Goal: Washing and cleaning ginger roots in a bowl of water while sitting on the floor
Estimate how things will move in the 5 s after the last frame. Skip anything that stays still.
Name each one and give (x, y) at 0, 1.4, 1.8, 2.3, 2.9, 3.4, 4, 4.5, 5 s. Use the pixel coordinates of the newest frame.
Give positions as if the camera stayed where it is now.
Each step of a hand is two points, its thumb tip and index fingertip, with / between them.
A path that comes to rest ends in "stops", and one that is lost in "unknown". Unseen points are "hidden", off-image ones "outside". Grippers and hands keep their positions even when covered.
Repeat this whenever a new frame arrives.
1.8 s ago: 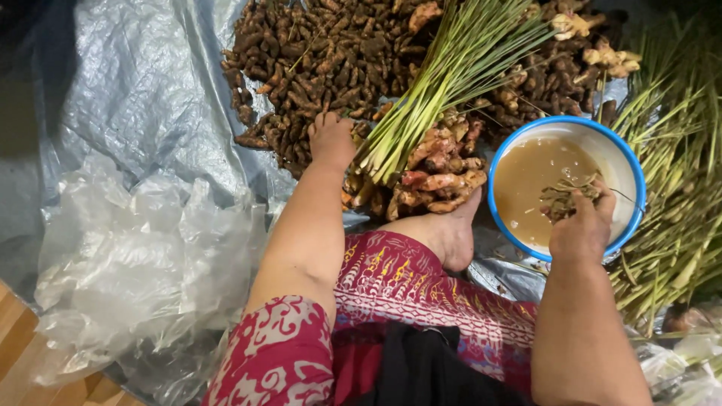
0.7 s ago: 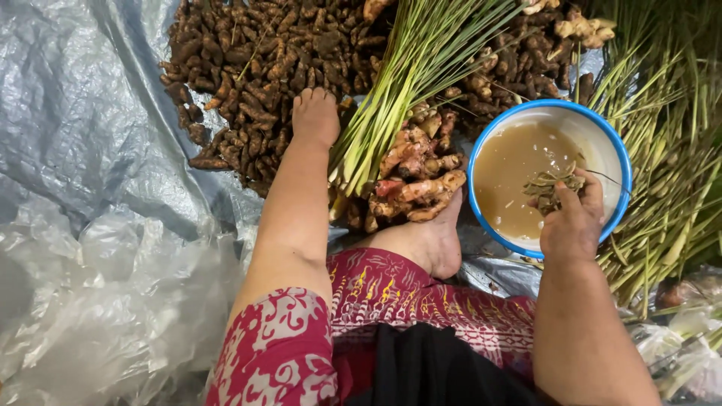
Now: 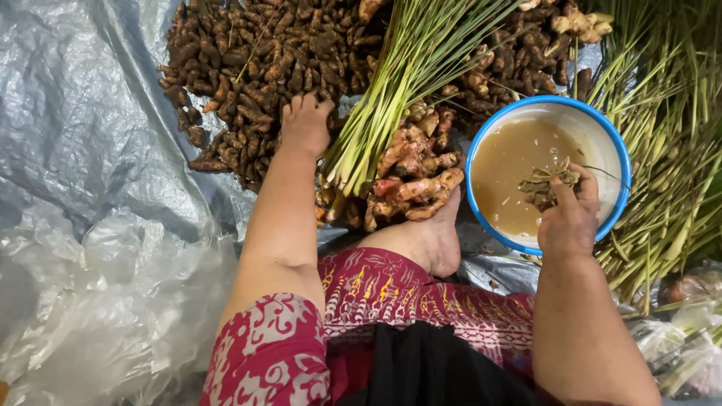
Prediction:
tan fibrous scrubbing wad: (546, 186) (519, 186) (516, 191) (544, 200) (530, 203) (530, 199) (560, 202) (535, 203) (611, 206)
small orange turmeric root: hidden (497, 208) (486, 199) (528, 210) (516, 208) (504, 190) (512, 197) (517, 206) (497, 170)
left hand: (305, 132)/(333, 103) (500, 210)/(500, 198) (496, 201)/(503, 192) (518, 215)/(530, 200) (514, 213)/(519, 203) (514, 188)/(507, 185) (516, 203)/(504, 200) (522, 215)/(511, 204) (488, 176)/(482, 182)
right hand: (557, 180)/(568, 168) (523, 174)/(520, 169) (503, 202)/(515, 168) (569, 177)/(562, 179) (536, 179)/(528, 184) (519, 199)/(527, 178) (609, 197)/(563, 185) (552, 179)/(541, 178) (651, 195)/(648, 189)

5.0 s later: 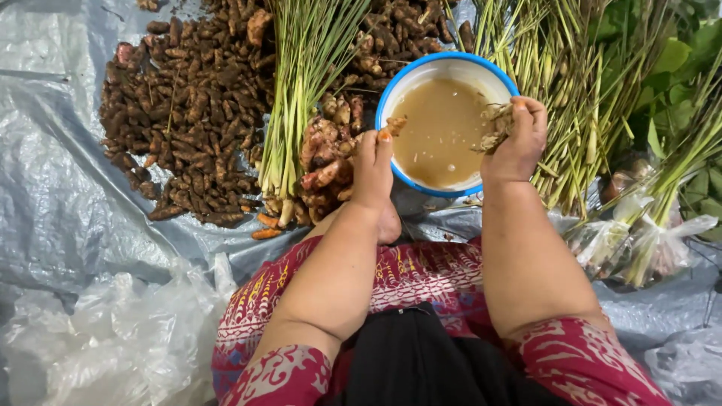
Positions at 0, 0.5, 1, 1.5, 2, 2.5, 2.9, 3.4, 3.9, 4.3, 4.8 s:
tan fibrous scrubbing wad: (495, 126) (421, 148) (416, 144) (413, 142) (442, 146) (412, 140) (431, 143) (426, 146) (450, 148) (442, 149) (450, 144)
small orange turmeric root: (391, 129) (403, 144) (403, 140) (393, 139) (424, 165) hidden hidden hidden (424, 149) (422, 146) (419, 140)
left hand: (384, 137)/(386, 144) (404, 142)/(401, 139) (405, 148)/(400, 132) (396, 136)/(399, 136) (427, 162)/(433, 146) (409, 152)/(402, 122) (420, 156)/(423, 122) (421, 158)/(419, 116) (415, 157)/(415, 120) (425, 154)/(412, 119) (411, 150)/(415, 157)
right hand: (520, 105)/(517, 101) (411, 156)/(409, 126) (409, 153)/(404, 122) (407, 153)/(401, 120) (446, 115)/(439, 123) (404, 147)/(403, 116) (431, 132)/(423, 128) (425, 140)/(422, 140) (456, 106)/(437, 115) (435, 134)/(429, 134) (475, 112)/(449, 110)

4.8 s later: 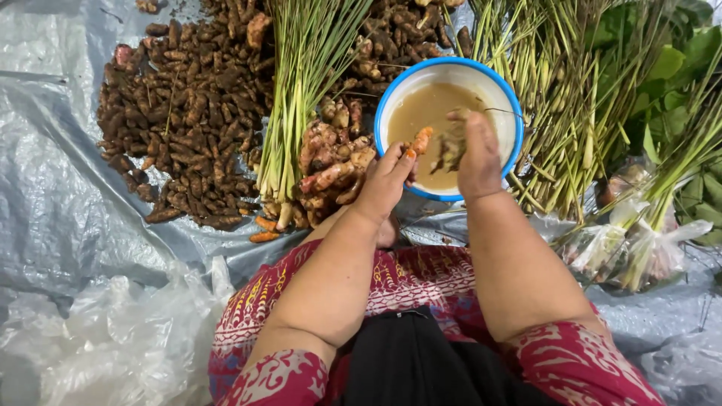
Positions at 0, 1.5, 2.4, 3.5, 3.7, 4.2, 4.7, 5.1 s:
tan fibrous scrubbing wad: (450, 148) (475, 212) (463, 189) (460, 184) (462, 179) (452, 173) (431, 188) (438, 187)
small orange turmeric root: (419, 143) (264, 230) (272, 214) stops
short orange turmeric root: hidden hidden hidden (230, 195) (217, 178) (418, 169) (425, 176) (430, 174)
left hand: (411, 153)/(415, 160) (266, 233)/(260, 233) (212, 203)/(211, 186) (243, 213)/(247, 216) (215, 189)/(211, 180) (401, 171)/(404, 176) (416, 175)/(420, 167) (424, 187)/(423, 182)
right hand: (475, 115)/(449, 113) (490, 177)/(474, 192) (474, 164)/(463, 176) (469, 161)/(459, 170) (475, 158)/(464, 164) (446, 189)/(453, 146) (419, 197)/(426, 187) (423, 177)/(429, 168)

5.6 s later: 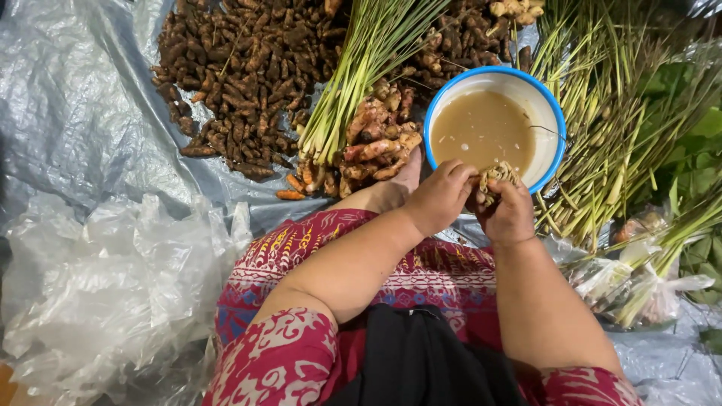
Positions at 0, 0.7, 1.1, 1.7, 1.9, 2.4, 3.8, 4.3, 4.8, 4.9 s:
tan fibrous scrubbing wad: (496, 182) (498, 174) (515, 177) stops
short orange turmeric root: (476, 180) (486, 192) (351, 130) (299, 179) (300, 177) (311, 174) stops
large dirt-covered brown root: (197, 150) (197, 150) (197, 150) (197, 150) (197, 150) (197, 150) (197, 146) (198, 143) (187, 114) (216, 91)
left hand: (471, 184)/(476, 174) (486, 192)/(487, 190) (355, 139)/(359, 142) (298, 180)/(287, 182) (294, 181)/(293, 187) (245, 172)/(244, 169) (198, 175)/(197, 144) (205, 170)/(201, 140) (184, 116)/(179, 106) (205, 94)/(204, 82)
right hand: (486, 173)/(493, 173) (488, 173)/(493, 168) (515, 167)/(517, 169) (514, 164)/(518, 153) (512, 163)/(519, 151) (513, 163)/(519, 159) (507, 170)/(525, 162) (507, 162)/(513, 158) stops

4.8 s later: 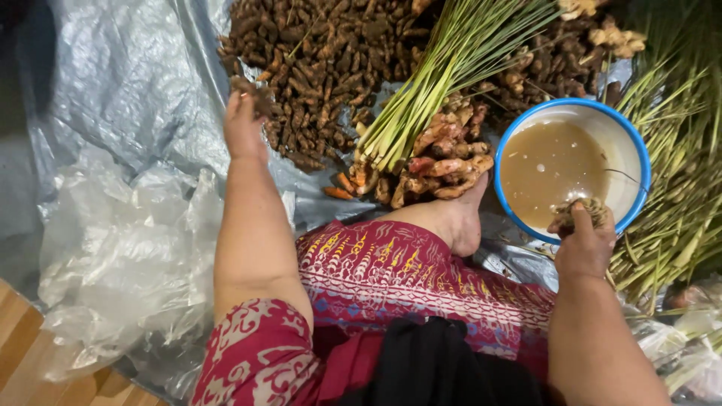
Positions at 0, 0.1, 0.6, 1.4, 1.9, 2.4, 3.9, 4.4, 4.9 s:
tan fibrous scrubbing wad: (576, 215) (576, 216) (582, 216) (567, 218) (573, 213) (573, 213) (571, 208) (569, 213) (551, 216)
large dirt-covered brown root: (253, 97) (293, 82) (507, 141) hidden hidden hidden hidden hidden hidden
knobby orange-brown turmeric root: hidden hidden hidden hidden hidden hidden (407, 52) (425, 43) (526, 219)
left hand: (249, 98)/(244, 86) (281, 82)/(278, 68) (474, 124)/(479, 119) (341, 62)/(307, 46) (384, 73)/(414, 57) (382, 91)/(405, 68) (403, 66)/(401, 66) (414, 50)/(424, 55) (549, 215)/(539, 213)
right hand: (579, 204)/(582, 200) (575, 204)/(579, 202) (584, 202)/(588, 204) (567, 208)/(567, 202) (574, 206)/(580, 197) (569, 206)/(572, 201) (570, 202)/(572, 198) (576, 203)/(577, 197) (549, 211)/(551, 211)

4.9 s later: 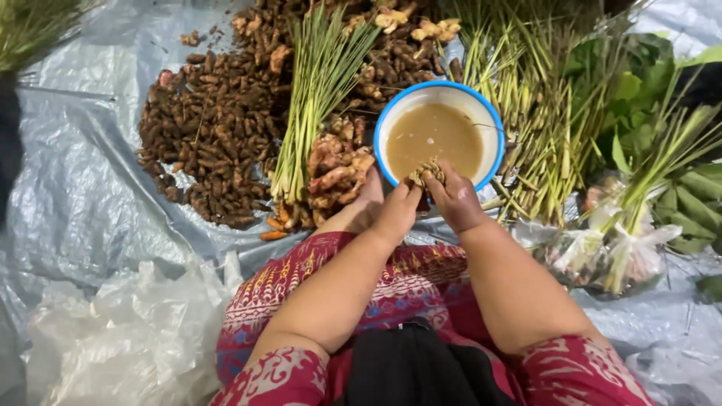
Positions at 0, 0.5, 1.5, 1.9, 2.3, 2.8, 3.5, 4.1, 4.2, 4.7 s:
tan fibrous scrubbing wad: (428, 175) (466, 159) (452, 165) (440, 160) (458, 170) (455, 156) (445, 158) (464, 153) stops
knobby orange-brown turmeric root: (414, 186) (422, 177) (437, 161) (428, 160) (447, 166) (435, 160) (432, 160) (442, 154) stops
left hand: (426, 175)/(425, 177) (435, 162)/(433, 154) (439, 161)/(438, 155) (431, 157)/(434, 154) (444, 170)/(451, 155) (433, 152)/(435, 152) (430, 165)/(435, 154) (437, 162)/(438, 149) (436, 157)/(440, 150) (431, 147)/(439, 162)
right hand: (422, 172)/(426, 171) (458, 139)/(464, 147) (454, 153)/(448, 157) (432, 157)/(432, 154) (463, 151)/(458, 160) (441, 155)/(447, 154) (433, 158)/(436, 152) (456, 145)/(457, 149) (450, 149)/(453, 152) (466, 140)/(458, 152)

